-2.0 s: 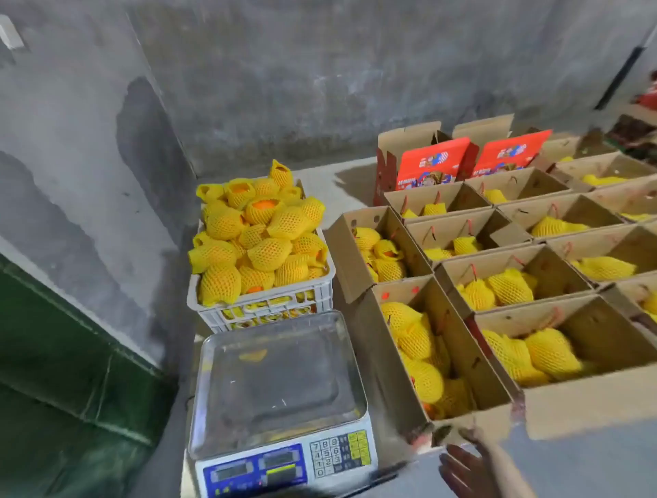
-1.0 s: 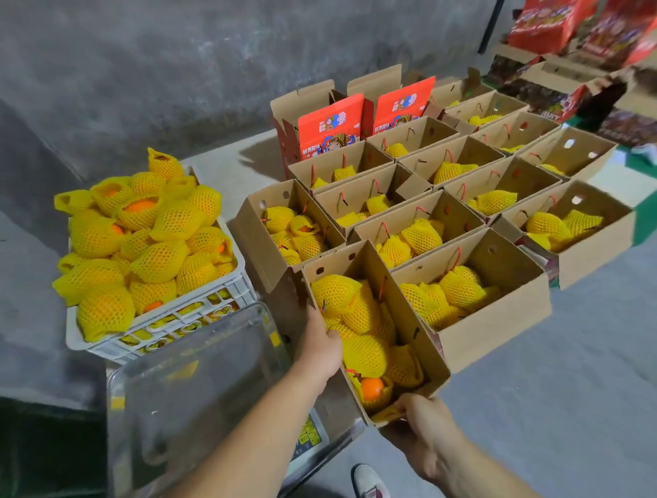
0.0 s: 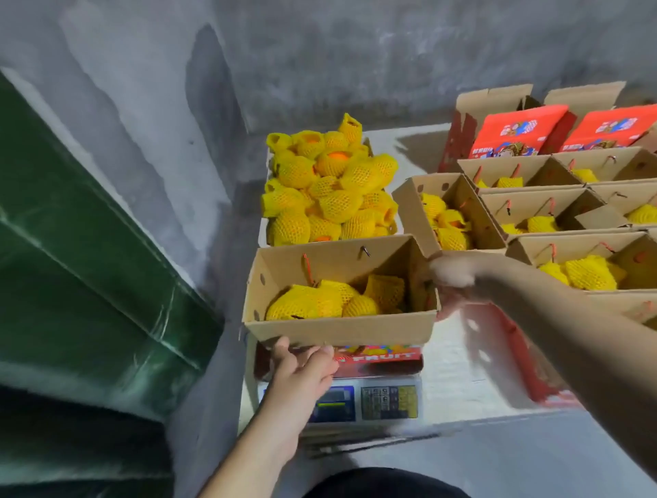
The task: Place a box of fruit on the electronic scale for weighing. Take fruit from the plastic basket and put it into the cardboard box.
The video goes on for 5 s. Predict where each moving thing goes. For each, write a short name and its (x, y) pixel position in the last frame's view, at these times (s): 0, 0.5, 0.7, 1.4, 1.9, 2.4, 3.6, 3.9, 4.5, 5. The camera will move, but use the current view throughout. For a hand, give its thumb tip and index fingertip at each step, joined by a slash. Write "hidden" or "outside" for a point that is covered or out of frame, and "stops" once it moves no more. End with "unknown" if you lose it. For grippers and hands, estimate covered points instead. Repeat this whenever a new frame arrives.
fruit in yellow foam net: (291, 228) (291, 228) (291, 228) (291, 228) (291, 228) (291, 228) (301, 224) (374, 292) stops
fruit in yellow foam net: (359, 175) (359, 175) (359, 175) (359, 175) (359, 175) (359, 175) (391, 172) (382, 227) (348, 235) (334, 282)
left hand: (328, 346)/(291, 324) (287, 361)/(292, 348) (256, 391)/(261, 372) (255, 476)/(264, 453) (273, 383)/(285, 364) (278, 220)/(290, 211) (301, 197)/(286, 180) (317, 245)/(317, 227) (273, 267)/(276, 242) (273, 298)/(280, 280)
right hand: (420, 286)/(415, 287) (413, 311)/(410, 297) (404, 377)/(411, 344) (383, 459)/(369, 440) (376, 344)/(369, 326) (362, 199)/(360, 186) (395, 137)/(366, 156) (380, 195)/(360, 205) (321, 255)/(347, 212) (304, 309)/(308, 263)

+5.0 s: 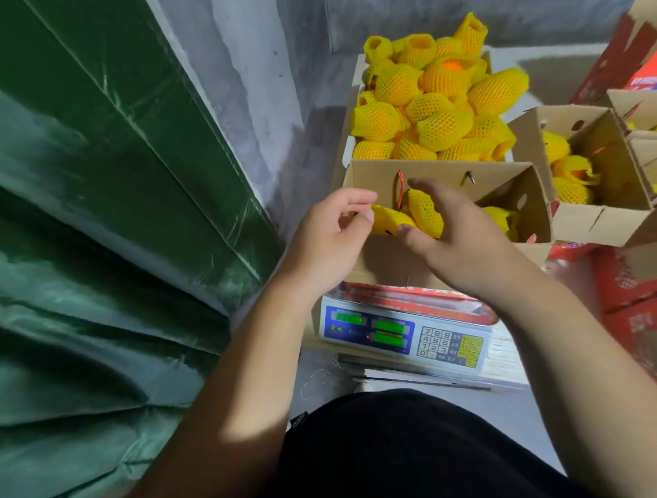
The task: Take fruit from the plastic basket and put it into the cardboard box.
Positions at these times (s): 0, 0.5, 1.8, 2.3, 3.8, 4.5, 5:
fruit in yellow foam net: (424, 213) (439, 212) stops
fruit in yellow foam net: (377, 121) (377, 121) (392, 113) (391, 135) (401, 221) (393, 205) (393, 205)
fruit in yellow foam net: (445, 127) (445, 127) (446, 106) (442, 130) hidden hidden hidden
left hand: (369, 211)/(379, 192) (386, 198)/(398, 182) (408, 127)/(399, 92) (415, 107)/(390, 97) (415, 207)/(406, 197) (332, 202)/(343, 178) (356, 222)/(368, 204)
right hand: (400, 228)/(411, 180) (413, 209)/(420, 170) (435, 128)/(457, 92) (420, 142)/(445, 100) (423, 221)/(421, 204) (387, 180)/(399, 128) (376, 237)/(364, 206)

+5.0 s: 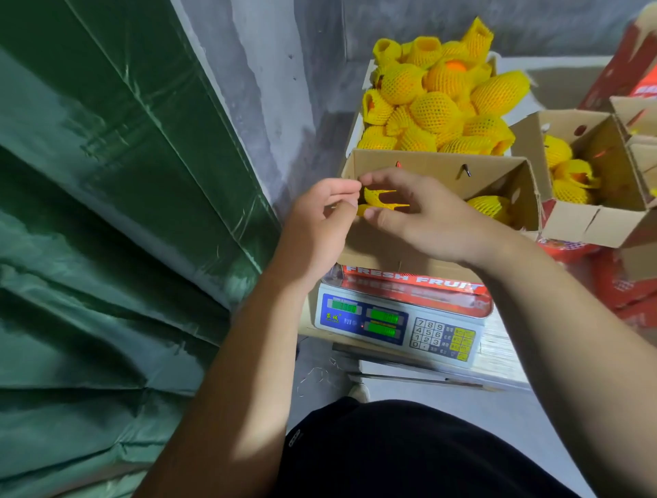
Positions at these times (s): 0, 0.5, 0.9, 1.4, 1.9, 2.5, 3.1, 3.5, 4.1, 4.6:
fruit in yellow foam net: (401, 83) (401, 83) (401, 83) (401, 83) (412, 88) (416, 61) (372, 149) (404, 169) (391, 190) (437, 194)
fruit in yellow foam net: (449, 79) (449, 79) (449, 79) (449, 79) (452, 76) (501, 67) (480, 155) hidden hidden hidden
left hand: (350, 201)/(362, 184) (360, 197)/(372, 182) (383, 157)/(394, 140) (406, 91)/(414, 78) (400, 91)/(416, 66) (436, 47)/(413, 56) (367, 116)/(363, 124) (397, 145)/(398, 143) (376, 186)/(373, 152) (323, 207)/(334, 190)
right hand: (368, 215)/(359, 186) (380, 212)/(369, 183) (446, 147)/(441, 128) (458, 104)/(469, 71) (454, 98)/(453, 62) (494, 61)/(517, 51) (451, 171)/(487, 124) (433, 167)/(447, 126) (399, 193)/(388, 179) (421, 204)/(447, 150)

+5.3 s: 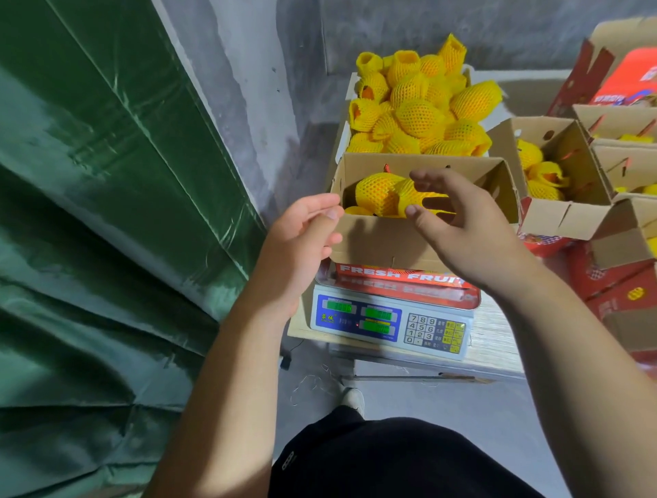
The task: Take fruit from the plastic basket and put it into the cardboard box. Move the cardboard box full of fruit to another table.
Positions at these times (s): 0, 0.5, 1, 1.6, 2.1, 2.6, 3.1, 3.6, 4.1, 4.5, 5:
open cardboard fruit box: (421, 216) (421, 216) (421, 216) (421, 216) (421, 216) (421, 216) (421, 216) (421, 216) (411, 218) (425, 213) outside
fruit in yellow foam net: (379, 193) (379, 193) (379, 193) (379, 193) (379, 193) (379, 193) (379, 193) (379, 193) (379, 193) (397, 178) (643, 154)
fruit in yellow foam net: (421, 198) (421, 198) (421, 198) (421, 198) (421, 198) (421, 198) (421, 198) (421, 198) (421, 198) (446, 189) outside
fruit in yellow foam net: hidden hidden (455, 214) (455, 214) (455, 214) (455, 214) (455, 214) (455, 214) (455, 214) (473, 220) outside
fruit in yellow foam net: (467, 138) (467, 138) (462, 128) (481, 86) (508, 117) (471, 184) (471, 184) (471, 184) (471, 184) (498, 186) outside
left hand: (335, 209)/(342, 195) (355, 147)/(362, 136) (395, 130)/(403, 117) (404, 111)/(413, 99) (431, 128)/(440, 112) (392, 170)/(405, 156) (349, 226)/(364, 210) (357, 220)/(364, 201) (344, 189)/(361, 179) (359, 171)/(382, 157) (593, 137)/(623, 106)
right hand: (410, 208)/(411, 174) (407, 152)/(409, 130) (471, 130)/(476, 116) (471, 80)/(485, 70) (478, 100)/(508, 85) (454, 172)/(448, 149) (444, 222)/(431, 198) (466, 215)/(464, 188) (501, 211)/(498, 210) (533, 222)/(516, 214) outside

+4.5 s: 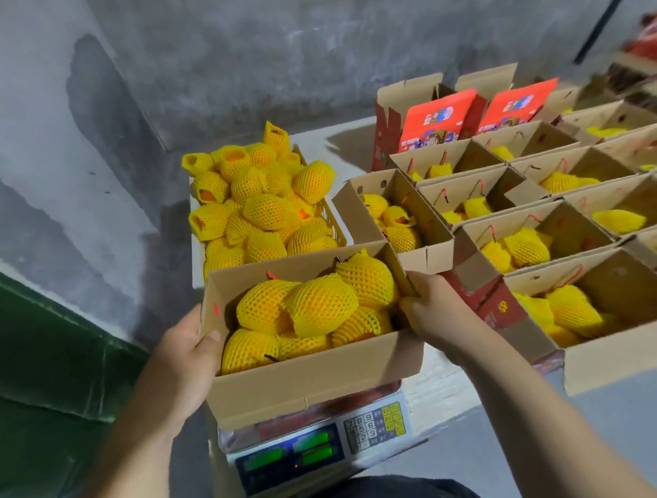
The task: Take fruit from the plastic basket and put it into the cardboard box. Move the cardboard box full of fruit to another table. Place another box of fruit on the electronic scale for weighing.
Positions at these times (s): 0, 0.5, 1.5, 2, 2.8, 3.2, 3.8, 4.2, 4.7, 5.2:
open cardboard fruit box: (311, 334) (518, 278) outside outside outside stops
open cardboard fruit box: (580, 313) (580, 313) (580, 313) (580, 313) (580, 313) (580, 313) (580, 313) (580, 313) (624, 288) outside
fruit in yellow foam net: (267, 306) (464, 236) outside outside outside outside outside stops
fruit in yellow foam net: (321, 304) (541, 253) outside outside outside outside stops
fruit in yellow foam net: (359, 325) (591, 297) outside outside hidden hidden hidden hidden hidden hidden
fruit in yellow foam net: (366, 279) (608, 239) outside outside outside outside outside stops
left hand: (218, 322)/(238, 301) (425, 248)/(433, 207) outside outside outside outside outside outside outside outside
right hand: (410, 305)/(393, 303) (656, 274)/(625, 261) outside outside outside outside outside outside outside outside

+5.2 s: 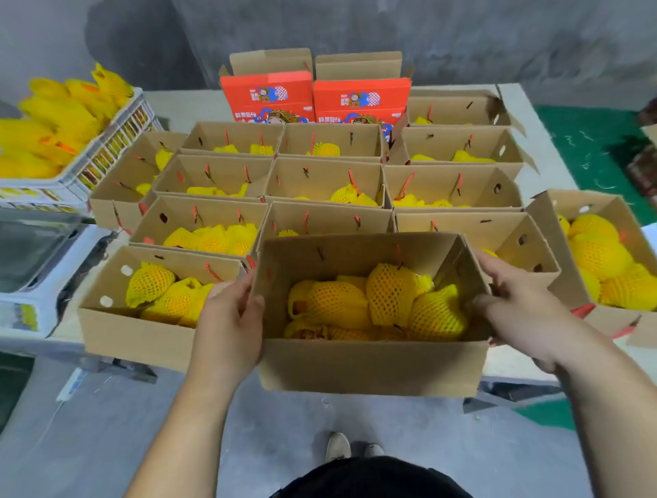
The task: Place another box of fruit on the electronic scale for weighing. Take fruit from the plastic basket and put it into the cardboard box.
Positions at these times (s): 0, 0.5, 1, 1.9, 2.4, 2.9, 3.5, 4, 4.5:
open cardboard fruit box: (370, 313) (177, 282) outside outside outside outside stops
fruit in yellow foam net: hidden hidden hidden outside outside outside outside outside (7, 160)
left hand: (255, 298)/(271, 266) (5, 319)/(2, 267) outside outside outside outside outside outside outside/(14, 149)
right hand: (471, 300)/(450, 247) (308, 251)/(240, 192) outside outside outside outside outside outside (11, 168)/(46, 149)

